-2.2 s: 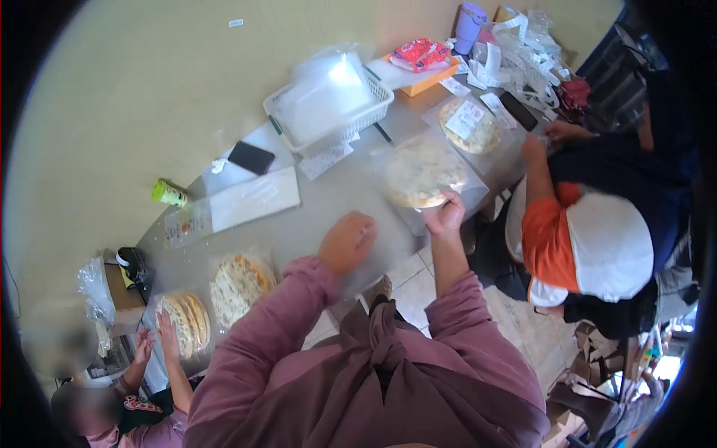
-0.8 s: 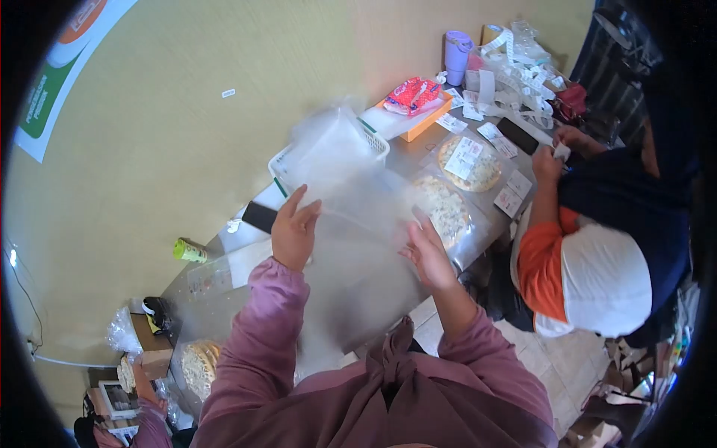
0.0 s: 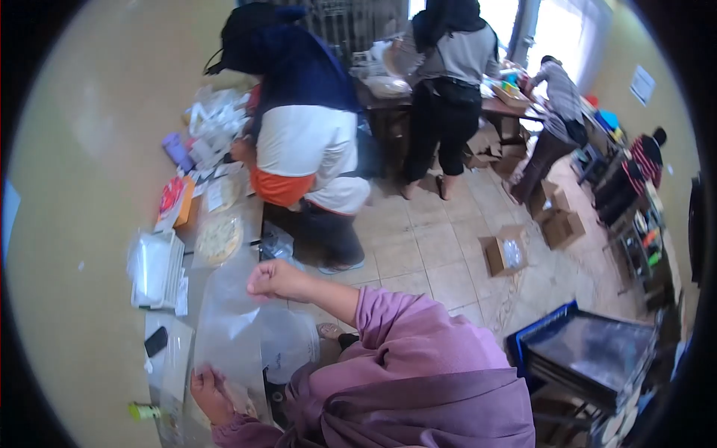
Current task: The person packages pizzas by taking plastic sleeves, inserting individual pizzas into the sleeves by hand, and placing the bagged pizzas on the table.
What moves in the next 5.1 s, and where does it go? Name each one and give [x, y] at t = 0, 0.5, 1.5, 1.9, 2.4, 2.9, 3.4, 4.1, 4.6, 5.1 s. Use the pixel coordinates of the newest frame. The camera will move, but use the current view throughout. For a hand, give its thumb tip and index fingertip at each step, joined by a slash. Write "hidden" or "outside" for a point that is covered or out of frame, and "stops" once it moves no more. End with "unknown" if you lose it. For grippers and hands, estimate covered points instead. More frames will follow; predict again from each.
round cheese pizza: [214, 409] [214, 409] [214, 409] [214, 409] [214, 409] [221, 412] [204, 385] [246, 284] [268, 336] [257, 322]
clear plastic sleeve: [233, 319] [236, 335] [263, 369] [284, 378] [298, 416] outside outside [193, 305] [220, 317] [234, 326]
left hand: [204, 367]/[206, 365] [229, 363]/[199, 352] [243, 395]/[240, 399] [273, 417]/[270, 415] outside/[292, 435] outside outside [184, 333]/[166, 312] [210, 346]/[201, 318] [238, 360]/[233, 357]
right hand: [253, 291]/[251, 290] [272, 320]/[277, 315] [285, 334]/[278, 334] [286, 348]/[283, 366] [271, 400]/[262, 405] [211, 399]/[213, 393] [196, 361]/[196, 367] [236, 257]/[227, 269] [253, 310]/[245, 320] [255, 295]/[237, 305]

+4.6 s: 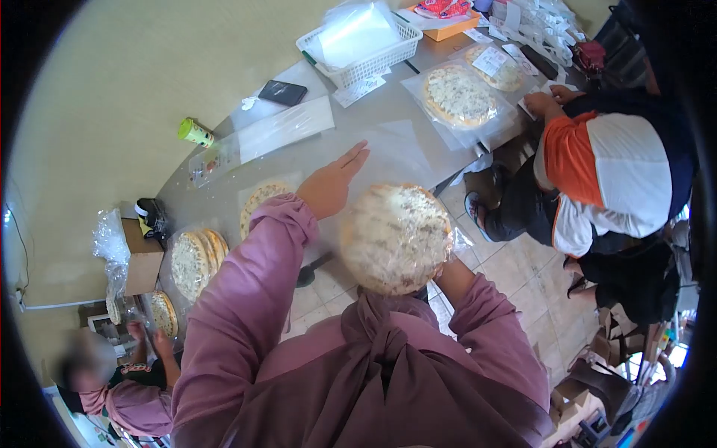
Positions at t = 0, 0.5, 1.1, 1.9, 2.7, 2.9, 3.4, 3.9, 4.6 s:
round cheese pizza: [395, 237] [400, 210] [386, 160] [462, 75] stops
clear plastic sleeve: [381, 168] [380, 193] [386, 158] [463, 78] stops
clear plastic sleeve: hidden hidden hidden [356, 38] [364, 23] [368, 34] [330, 224] [288, 307] [304, 334]
left hand: [339, 185]/[366, 153] [347, 227]/[346, 218] [414, 228]/[409, 223] [346, 56]/[317, 46] [352, 35]/[351, 43] [358, 55]/[369, 60] [305, 267]/[330, 258] [225, 327]/[234, 279] [250, 315]/[247, 308]
right hand: [418, 209]/[399, 201] [435, 196]/[408, 178] [435, 150]/[410, 135] [512, 98]/[525, 97] [482, 106]/[491, 89] [438, 93]/[453, 69] [332, 198]/[317, 142] [297, 283]/[309, 273] [273, 299]/[300, 311]

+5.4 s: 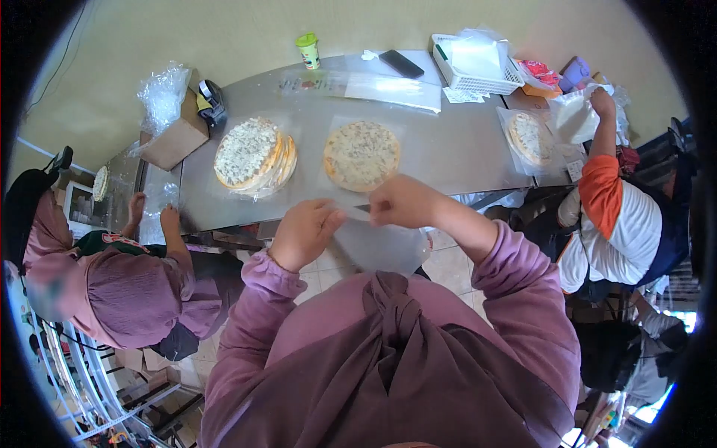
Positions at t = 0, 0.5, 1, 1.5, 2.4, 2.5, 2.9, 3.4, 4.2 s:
round cheese pizza: [362, 156] [362, 155] [359, 151] [477, 124] [489, 202] [487, 201] [489, 191] [480, 169] [549, 130]
clear plastic sleeve: [379, 241] [354, 231] [321, 225] [408, 52] [524, 135] [523, 141] [505, 159] [497, 158] [552, 129]
left hand: [343, 223]/[343, 214] [309, 259]/[328, 233] [274, 285]/[277, 248] [282, 150]/[262, 104] [463, 142]/[485, 126] [455, 149]/[481, 137] [440, 181]/[443, 176] [464, 212]/[461, 208] [503, 104]/[504, 101]
right hand: [377, 222]/[384, 216] [386, 164]/[394, 161] [375, 146]/[375, 140] [503, 124]/[483, 112] [504, 205]/[490, 193] [499, 202]/[485, 189] [503, 194]/[489, 171] [490, 186]/[479, 172] [551, 164]/[543, 160]

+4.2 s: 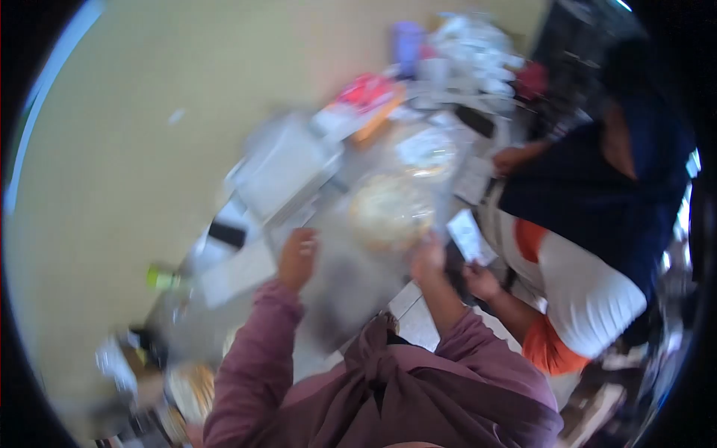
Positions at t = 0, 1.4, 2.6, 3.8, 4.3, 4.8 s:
round cheese pizza: [391, 211] [433, 228] stops
clear plastic sleeve: [391, 211] [433, 228] stops
clear plastic sleeve: hidden [359, 294] outside outside [354, 438] [296, 419]
left hand: [312, 242]/[312, 234] [305, 306]/[315, 305] outside/[432, 446] outside/[459, 444] outside/[332, 436] [286, 441]/[278, 425]
right hand: [428, 231]/[418, 226] [394, 360]/[413, 330] outside [476, 447]/[478, 443] [348, 420]/[347, 410] [256, 349]/[263, 343]

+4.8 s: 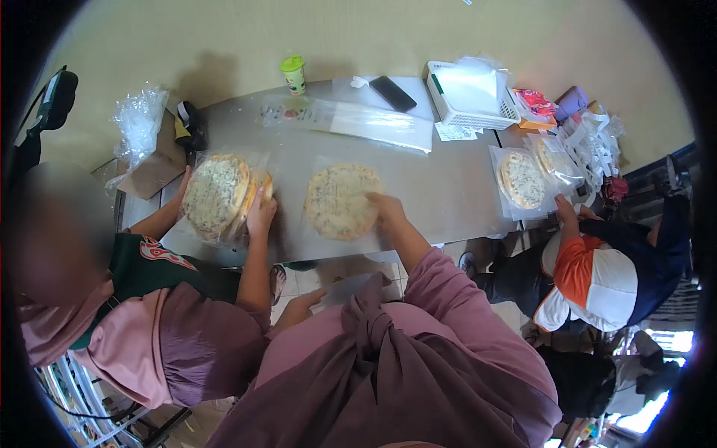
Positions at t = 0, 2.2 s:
clear plastic sleeve: [356, 291] [437, 242]
left hand: [320, 315]/[324, 290] [400, 236]/[428, 218]

